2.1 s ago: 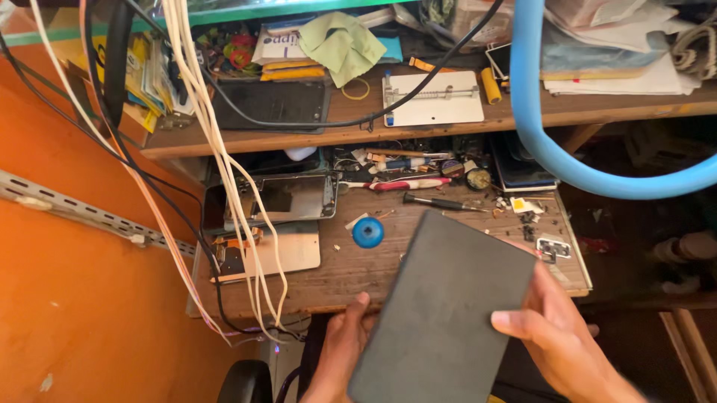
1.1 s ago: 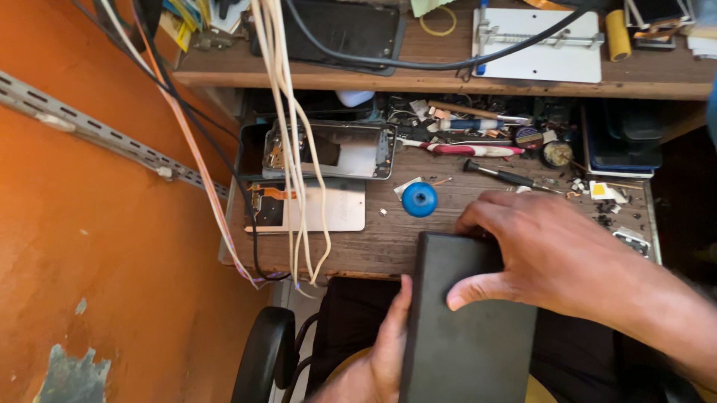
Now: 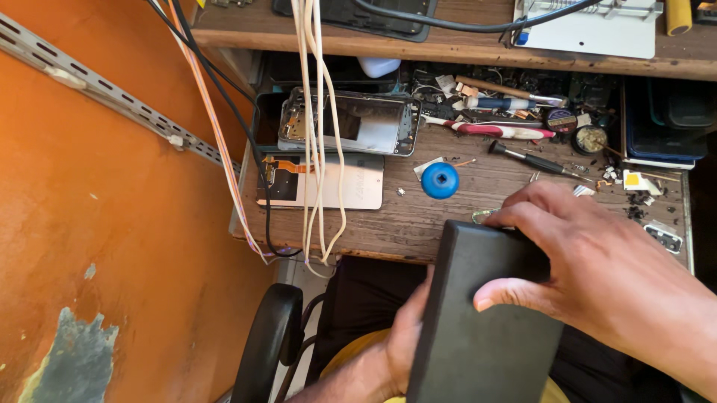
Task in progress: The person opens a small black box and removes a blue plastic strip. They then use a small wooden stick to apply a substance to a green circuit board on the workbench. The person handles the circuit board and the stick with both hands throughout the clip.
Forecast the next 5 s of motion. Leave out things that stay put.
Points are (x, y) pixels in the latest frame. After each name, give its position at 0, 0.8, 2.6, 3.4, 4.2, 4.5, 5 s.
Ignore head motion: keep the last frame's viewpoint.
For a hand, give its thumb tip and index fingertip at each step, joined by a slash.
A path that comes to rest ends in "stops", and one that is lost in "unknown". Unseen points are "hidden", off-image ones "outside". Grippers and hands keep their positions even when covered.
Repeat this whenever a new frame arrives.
black box lid: (491, 327) (497, 333) (599, 329) (562, 234) (692, 176) stops
black box tray with white lining: hidden hidden (438, 299) (412, 301) (516, 193) (525, 200) (517, 209)
blue plastic component strip: hidden hidden (399, 323) (378, 321) (495, 216) (504, 215) (498, 220)
left hand: (435, 263)/(504, 294) (425, 223)/(494, 244) (366, 200)/(421, 198) (350, 232)/(412, 235) (512, 113)/(472, 96) (512, 123)/(496, 80) (492, 122)/(488, 81)
right hand: (486, 303)/(501, 221) (484, 307)/(493, 223) (630, 222)/(620, 207) (625, 191)/(606, 182) (615, 206)/(645, 160) (566, 206)/(601, 133) (500, 189)/(510, 148)

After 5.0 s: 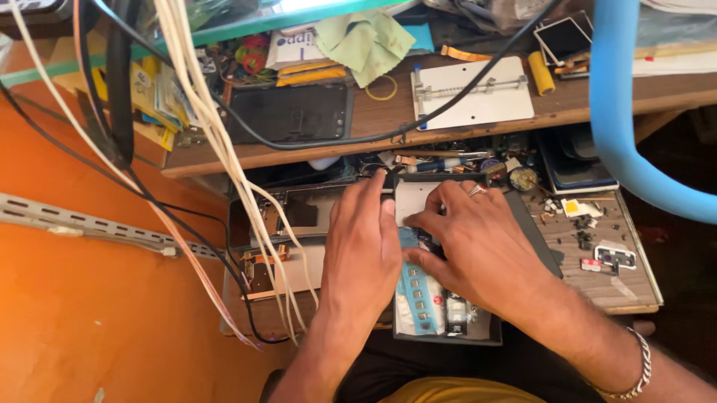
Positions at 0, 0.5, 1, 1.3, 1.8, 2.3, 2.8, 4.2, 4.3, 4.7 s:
blue plastic component strip: (417, 285) (426, 252) (408, 227) (404, 222) (423, 230) (432, 233) (426, 229) (424, 232) (424, 231) (424, 222)
left hand: (388, 205)/(380, 172) (415, 278)/(386, 217) (403, 247)/(392, 199) (402, 236)/(390, 197) (417, 251)/(417, 221) (433, 252)/(430, 223) (424, 250)/(422, 220) (420, 246)/(426, 223) (421, 247)/(427, 222) (419, 241)/(425, 214)
right hand: (413, 257)/(413, 221) (440, 210)/(438, 206) (438, 205)/(439, 171) (424, 239)/(415, 181) (451, 225)/(441, 175) (441, 216)/(440, 186) (442, 215)/(446, 209) (436, 282)/(433, 269) (436, 284)/(432, 272) (431, 281)/(431, 260)

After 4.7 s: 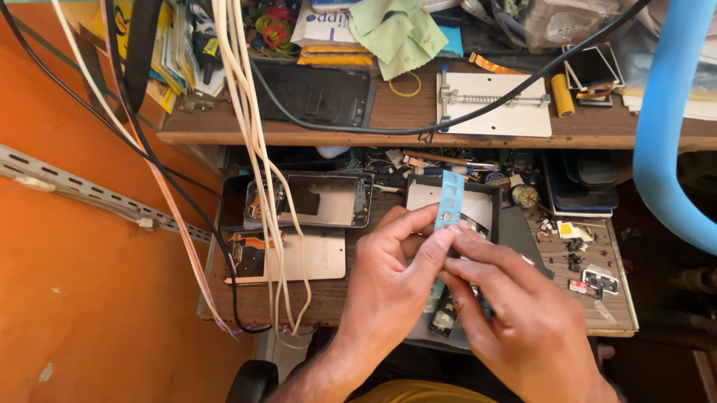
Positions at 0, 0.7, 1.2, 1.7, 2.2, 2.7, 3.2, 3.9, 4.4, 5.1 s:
black box lid: (520, 235) (520, 235) (520, 235) (545, 260) (523, 266) (572, 276) outside outside outside outside
black box tray with white lining: (451, 260) (451, 260) (451, 260) (451, 260) (418, 274) (354, 333) outside hidden hidden hidden
blue plastic component strip: (446, 219) (502, 206) (452, 240) (446, 254) (416, 252) (343, 329) outside hidden hidden hidden
left hand: (444, 238)/(449, 212) (475, 255)/(492, 203) (476, 236)/(447, 217) (427, 300)/(387, 238) (366, 290)/(367, 251) (277, 345)/(303, 299) (352, 386)/(394, 361) outside/(384, 372) (356, 386)/(353, 349) outside/(360, 362)
right hand: (451, 279)/(456, 257) (549, 224)/(495, 205) (604, 235)/(581, 224) (554, 326)/(530, 199) (540, 321)/(525, 208) (613, 354)/(632, 228) outside/(546, 306) outside/(513, 360) outside (538, 399)/outside

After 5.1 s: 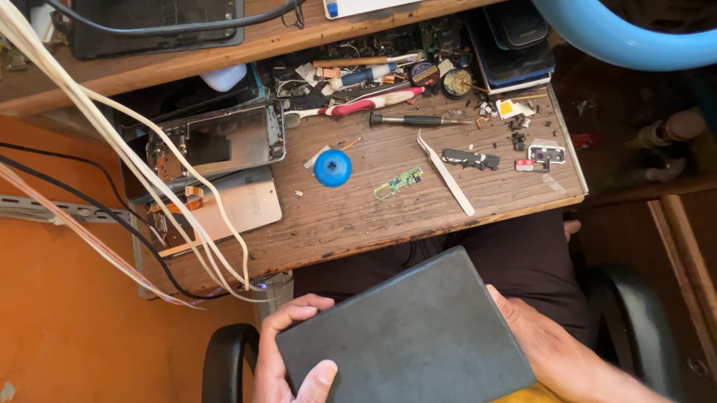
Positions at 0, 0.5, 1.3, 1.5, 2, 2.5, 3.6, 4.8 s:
black box lid: (403, 341) (429, 335) (651, 125) hidden hidden hidden hidden hidden
left hand: (330, 361)/(309, 312) (339, 358)/(309, 298) (343, 333)/(356, 320) (339, 325)/(351, 309) (355, 307)/(365, 297) (425, 314)/(428, 280) (502, 265)/(515, 219) (306, 245)/(302, 222)
right hand: (499, 295)/(472, 313) (528, 358)/(498, 309) (681, 170)/(646, 186) (621, 136)/(588, 166) (602, 123)/(582, 137) (571, 122)/(564, 135) (620, 213)/(609, 196) (360, 206)/(350, 178)

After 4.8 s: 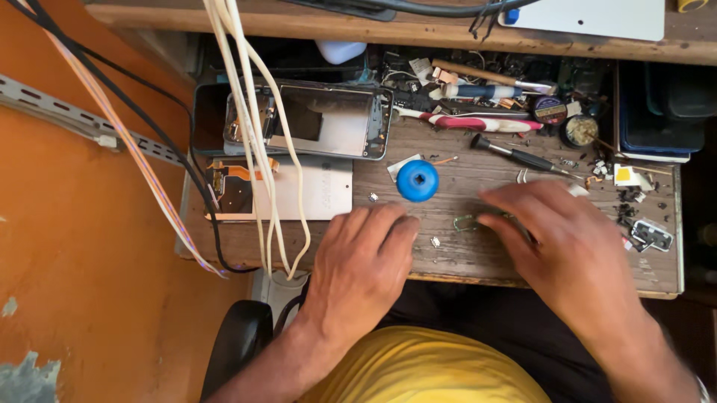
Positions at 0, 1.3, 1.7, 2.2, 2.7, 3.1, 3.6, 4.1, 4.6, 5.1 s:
round blue plastic cap: (418, 180) (438, 195) (533, 123) outside stops
small flat metal blade: (402, 166) (409, 167) hidden hidden hidden hidden hidden (471, 280) (550, 276) (593, 242)
left hand: (406, 247)/(413, 222) (385, 230)/(387, 190) (397, 208)/(404, 170) (400, 206)/(403, 177) (404, 198)/(400, 162) (399, 209)/(401, 174) (407, 218)/(416, 199) (484, 305)/(481, 287) (454, 264)/(440, 250) (448, 252)/(446, 232)
right hand: (484, 226)/(485, 192) (438, 224)/(439, 194) (541, 158)/(555, 105) outside (552, 255)/(557, 245) (511, 279)/(519, 253) (533, 234)/(547, 212) (493, 304)/(502, 281) (566, 298)/(573, 286) (610, 263)/(599, 246)

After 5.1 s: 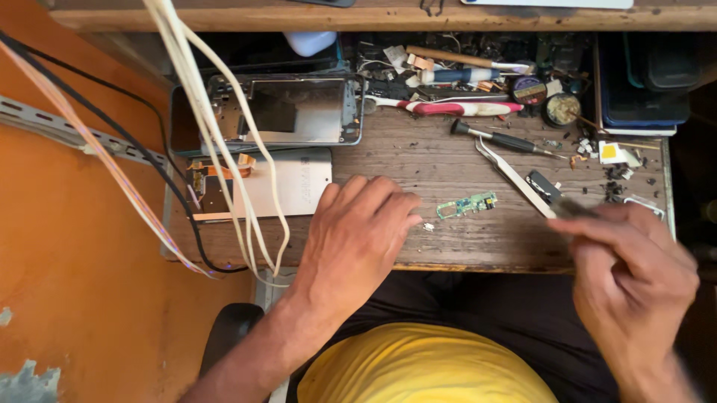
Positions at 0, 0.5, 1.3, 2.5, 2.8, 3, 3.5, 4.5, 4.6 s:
small flat metal blade: (571, 209) (523, 143) (462, 191) (511, 213) (504, 216) (498, 218) (493, 216) (453, 218) (453, 221)
curved metal tweezers: (516, 180) (521, 172) (432, 193) (386, 184) (387, 180) (388, 184) (387, 190) (401, 184) (399, 185)
left hand: (417, 223)/(414, 204) (432, 236)/(429, 220) (435, 211)/(442, 188) (392, 221)/(398, 204) (392, 220)/(406, 177) (393, 219)/(403, 192) (397, 228)/(407, 203) (402, 233)/(402, 222) (402, 235)/(400, 225)
right hand: (578, 224)/(565, 207) (503, 176)/(512, 151) (444, 231)/(455, 196) (527, 222)/(516, 201) (518, 228)/(514, 204) (509, 229)/(504, 203) (510, 224)/(504, 205) (466, 222)/(470, 207) (467, 224)/(470, 209)

